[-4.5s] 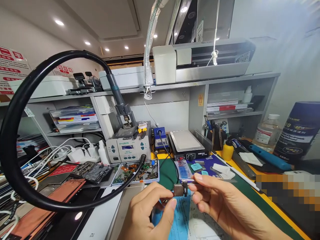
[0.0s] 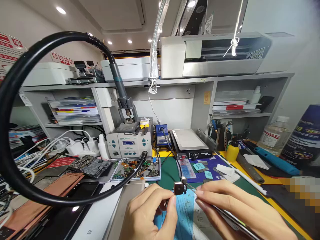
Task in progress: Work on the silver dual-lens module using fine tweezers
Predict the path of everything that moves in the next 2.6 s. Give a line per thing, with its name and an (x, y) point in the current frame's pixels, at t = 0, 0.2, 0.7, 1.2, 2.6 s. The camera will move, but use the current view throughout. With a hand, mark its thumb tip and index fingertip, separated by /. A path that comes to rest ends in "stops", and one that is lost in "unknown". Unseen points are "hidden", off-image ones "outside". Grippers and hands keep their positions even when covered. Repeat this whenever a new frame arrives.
silver fine tweezers: (222, 212) (221, 212) (239, 200) hidden hidden
small silver camera module: (180, 187) (178, 187) (177, 183) (186, 196) (185, 207)
left hand: (170, 198)/(175, 208) (168, 194)/(173, 204) (170, 192)/(172, 205) (175, 202)/(178, 217) (177, 215)/(182, 201)
right hand: (207, 207)/(196, 199) (204, 206)/(197, 200) (213, 183)/(205, 192) (197, 210)/(189, 182) (194, 232)/(183, 190)

